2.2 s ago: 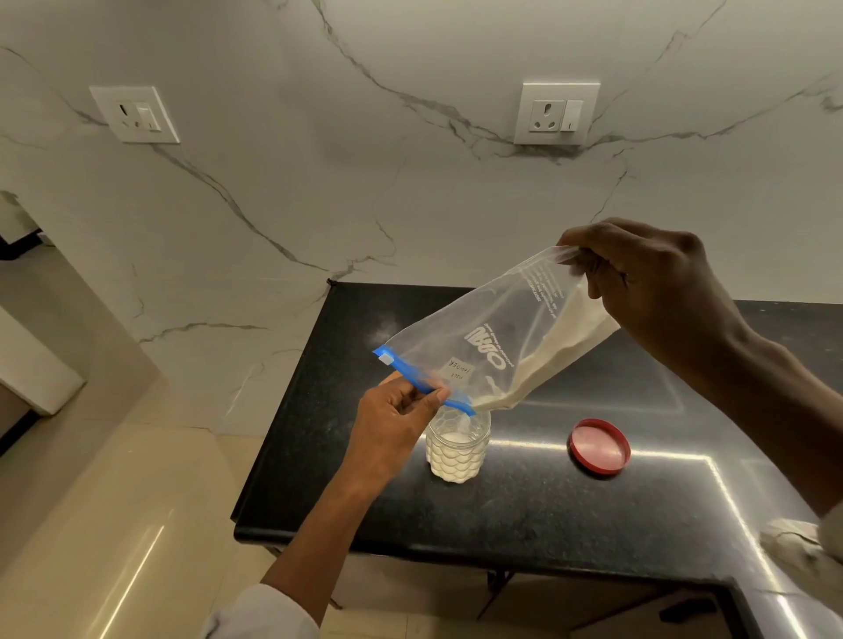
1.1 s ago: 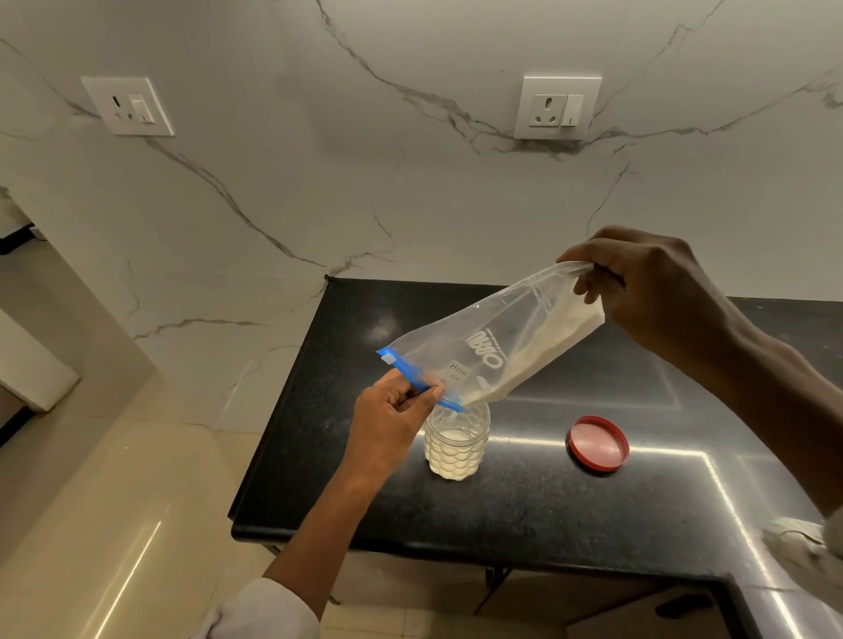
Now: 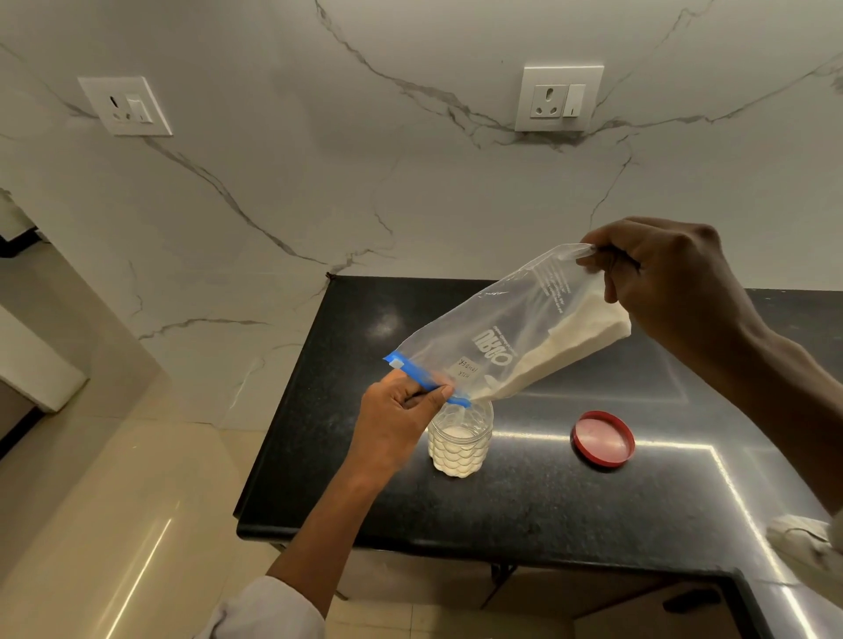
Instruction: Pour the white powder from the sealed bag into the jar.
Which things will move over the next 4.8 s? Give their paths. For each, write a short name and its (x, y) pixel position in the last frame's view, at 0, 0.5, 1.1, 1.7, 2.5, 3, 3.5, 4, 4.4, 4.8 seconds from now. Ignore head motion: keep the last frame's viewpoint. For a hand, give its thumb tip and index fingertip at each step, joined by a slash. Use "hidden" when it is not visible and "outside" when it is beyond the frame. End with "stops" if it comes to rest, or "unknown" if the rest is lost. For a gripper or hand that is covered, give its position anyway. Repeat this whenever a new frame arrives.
right hand: (599, 253)/(586, 253) (587, 248)/(576, 246) (588, 250)/(576, 241) (590, 245)/(570, 242) (591, 245)/(570, 241) (590, 245)/(575, 233) (589, 248)/(573, 230) (586, 243)/(571, 226) (583, 241)/(567, 229) (579, 241)/(564, 231)

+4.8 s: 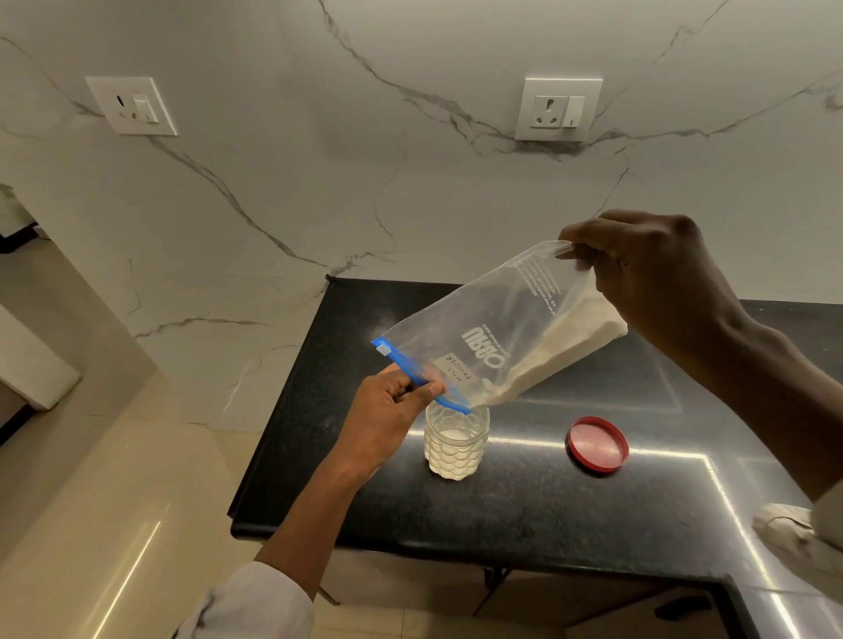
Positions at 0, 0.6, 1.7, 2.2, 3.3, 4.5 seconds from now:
right hand: (577, 247)/(562, 238) (576, 254)/(562, 248) (572, 261)/(558, 250) (574, 260)/(562, 251) (561, 275)/(549, 259) (555, 271)/(545, 260)

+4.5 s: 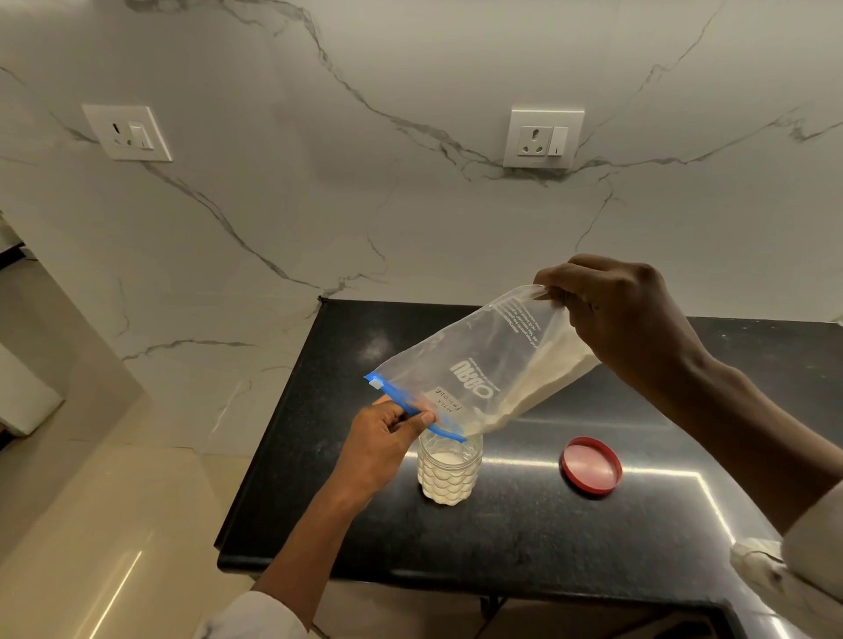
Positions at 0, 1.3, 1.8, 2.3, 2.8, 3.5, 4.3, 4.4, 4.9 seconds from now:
clear plastic bag with blue zipper: (485, 366) (478, 371) (477, 371) (479, 369) (477, 368) (475, 372) stops
right hand: (544, 298)/(534, 286) (530, 308)/(518, 292) (528, 307)/(518, 290) (527, 306)/(526, 291) (524, 309)/(525, 290) (525, 303)/(527, 292) (513, 303)/(512, 290) (512, 297)/(512, 284) (510, 305)/(507, 291)

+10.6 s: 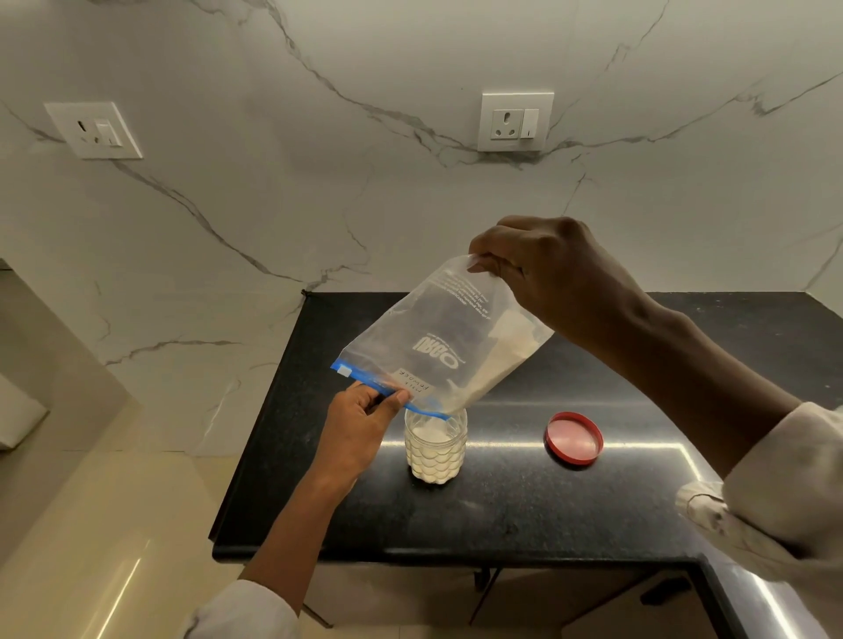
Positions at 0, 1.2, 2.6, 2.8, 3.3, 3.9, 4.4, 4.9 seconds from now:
right hand: (473, 269)/(471, 254) (469, 268)/(469, 255) (466, 270)/(466, 256) (465, 272)/(464, 259) (466, 268)/(463, 253) (455, 263)/(457, 253) stops

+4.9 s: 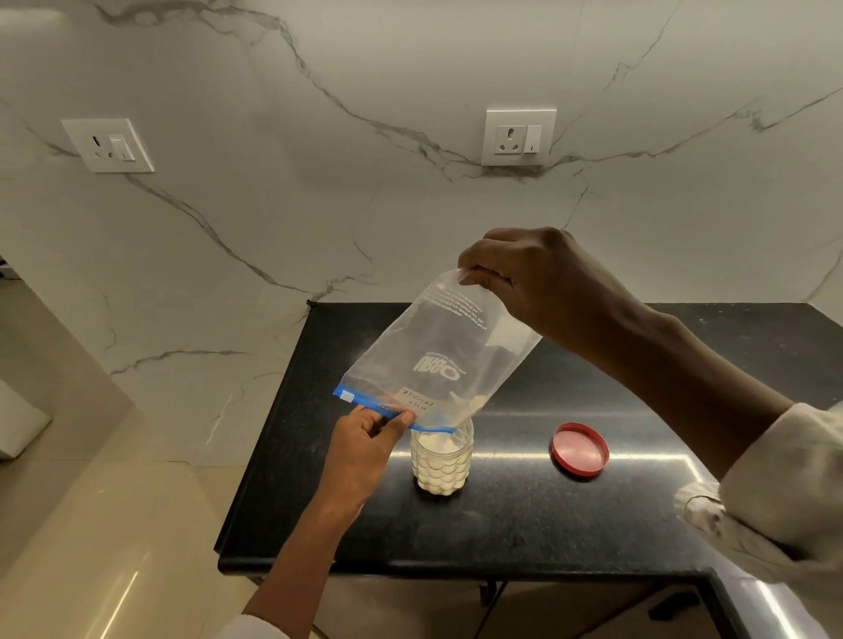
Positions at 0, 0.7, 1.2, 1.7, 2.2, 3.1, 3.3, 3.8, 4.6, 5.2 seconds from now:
right hand: (463, 280)/(463, 270) (456, 287)/(454, 273) (459, 281)/(456, 268) (493, 292)/(487, 273) (520, 324)/(504, 285) (511, 313)/(513, 305) (520, 321)/(519, 317) (523, 314)/(518, 309) (530, 320)/(528, 309) (524, 328)/(525, 313)

